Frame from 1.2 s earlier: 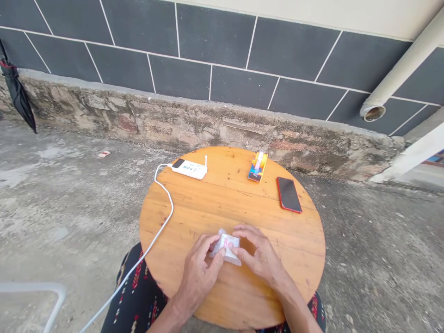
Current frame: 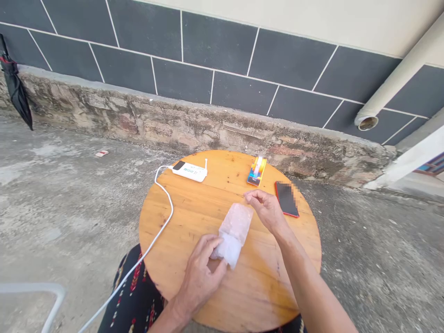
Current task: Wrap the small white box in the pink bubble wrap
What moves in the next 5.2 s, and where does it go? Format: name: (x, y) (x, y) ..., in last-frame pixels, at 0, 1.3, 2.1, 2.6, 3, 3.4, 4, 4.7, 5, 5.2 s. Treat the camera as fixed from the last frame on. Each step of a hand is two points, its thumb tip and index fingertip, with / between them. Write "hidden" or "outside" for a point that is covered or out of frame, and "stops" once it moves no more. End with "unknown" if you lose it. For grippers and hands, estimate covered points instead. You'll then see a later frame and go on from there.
small white box with red logo: (229, 248) (235, 234) stops
pink bubble wrap sheet: (232, 235) (235, 223) (240, 222) (239, 225) (237, 224) (233, 222) (231, 221) (229, 234) (230, 243) (230, 243)
left hand: (219, 258)/(225, 241) (221, 258)/(231, 245) (223, 257)/(232, 248) (235, 212)/(242, 211) (240, 211)/(233, 210) (226, 205)/(221, 209) (219, 208)/(213, 201) (214, 209)/(210, 201) stops
right hand: (248, 197)/(247, 203) (243, 178)/(244, 175) (255, 196)/(257, 203) (256, 204)/(256, 211) (263, 204)/(261, 211) (264, 205)/(262, 211) (270, 205)/(262, 209) (262, 263)/(252, 262) (255, 258)/(259, 269) (250, 238)/(245, 237)

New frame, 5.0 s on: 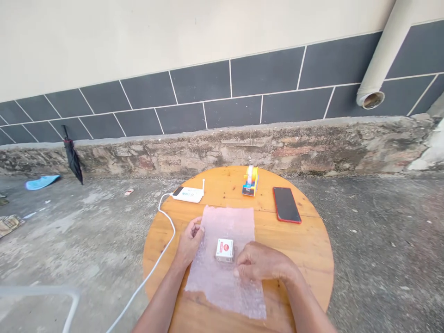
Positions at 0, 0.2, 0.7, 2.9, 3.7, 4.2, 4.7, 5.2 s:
small white box with red logo: (224, 250) (224, 250) (255, 233) hidden (280, 246) stops
left hand: (204, 227)/(203, 219) (204, 227)/(203, 219) (204, 226)/(203, 219) (201, 230)/(207, 221) (202, 230)/(207, 222) (203, 229)/(208, 221) (217, 249)/(219, 244) (216, 249)/(218, 244)
right hand: (240, 273)/(246, 286) (236, 252)/(232, 251) (263, 241)/(252, 225) unknown

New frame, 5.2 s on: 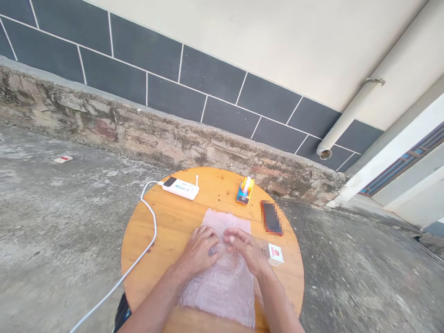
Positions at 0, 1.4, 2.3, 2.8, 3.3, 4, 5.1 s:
pink bubble wrap sheet: (222, 265) (222, 265) (222, 265) (222, 265) (221, 263) (223, 253) (223, 253)
left hand: (218, 253)/(220, 248) (217, 254)/(222, 248) (211, 216)/(210, 210) (219, 220)/(218, 219) (224, 229)/(221, 228) (225, 230)/(221, 228) (184, 291)/(193, 280)
right hand: (233, 235)/(230, 230) (237, 228)/(234, 224) (234, 230)/(231, 223) (234, 231)/(231, 224) (236, 234)/(232, 229) (233, 242)/(231, 241) (230, 236)/(226, 233)

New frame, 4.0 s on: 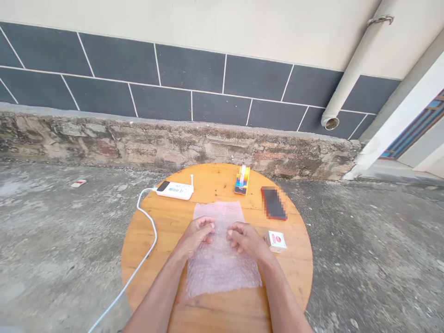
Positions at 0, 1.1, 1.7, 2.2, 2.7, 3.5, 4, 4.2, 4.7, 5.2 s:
small white box with red logo: (276, 241) (276, 241) (276, 241) (276, 241) (276, 241) (276, 241) (276, 241) (276, 241) (262, 241) (215, 241)
left hand: (217, 224)/(216, 223) (182, 289)/(191, 277) (213, 254)/(222, 250) (213, 253)/(222, 248) (212, 254)/(222, 249) (212, 254)/(221, 249) (212, 257)/(222, 251) (209, 250)/(217, 244) (198, 242)/(206, 240) (200, 242)/(207, 240)
right hand: (228, 234)/(228, 234) (225, 229)/(222, 226) (225, 229)/(222, 227) (228, 261)/(225, 260) (238, 286)/(226, 271) outside (284, 253)/(282, 228) (281, 251)/(276, 230) (267, 248)/(266, 230) (225, 247)/(219, 230)

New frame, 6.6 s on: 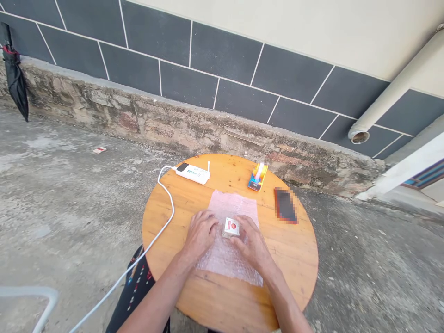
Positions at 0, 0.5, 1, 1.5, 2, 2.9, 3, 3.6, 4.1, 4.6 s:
small white box with red logo: (231, 228) (234, 242) stops
pink bubble wrap sheet: (231, 236) (231, 236) (231, 231) (230, 247) (227, 254) (235, 232) (236, 232) (235, 232) (235, 230) (232, 227)
left hand: (213, 226)/(220, 226) (213, 226)/(220, 224) (220, 269)/(232, 256) (213, 279)/(224, 285) (210, 284)/(218, 292) (228, 236)/(230, 240) (229, 234)/(231, 240) (229, 233)/(231, 239) (230, 233)/(232, 233) (225, 227)/(230, 225)
right hand: (237, 237)/(233, 219) (237, 278)/(229, 273) (242, 268)/(234, 272) (242, 259)/(239, 240) (236, 251)/(231, 230) (257, 258)/(257, 240) (259, 255)/(258, 242) (261, 255)/(257, 246) (250, 257)/(237, 249) (236, 241)/(229, 244)

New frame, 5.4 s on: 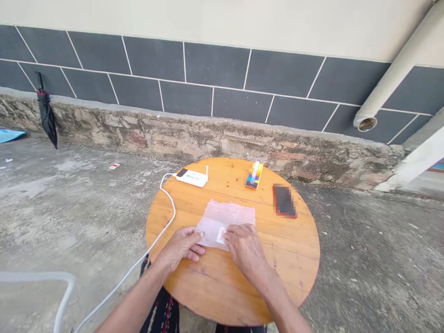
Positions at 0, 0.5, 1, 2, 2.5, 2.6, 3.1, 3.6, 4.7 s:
pink bubble wrap sheet: (225, 226) (228, 227) (230, 225) stops
left hand: (208, 232)/(205, 237) (214, 233)/(209, 235) (210, 234)/(205, 214) (218, 235)/(220, 238) (214, 245)/(227, 238) (214, 243)/(227, 240) (219, 240)/(231, 244) (219, 239)/(229, 246) (218, 240)/(225, 250)
right hand: (229, 236)/(226, 244) (229, 237)/(226, 244) (228, 237)/(226, 243) (227, 238)/(224, 242) (231, 239)/(225, 242) (231, 239)/(225, 242) (233, 242)/(226, 231) (248, 240)/(245, 233) (239, 241)/(241, 247)

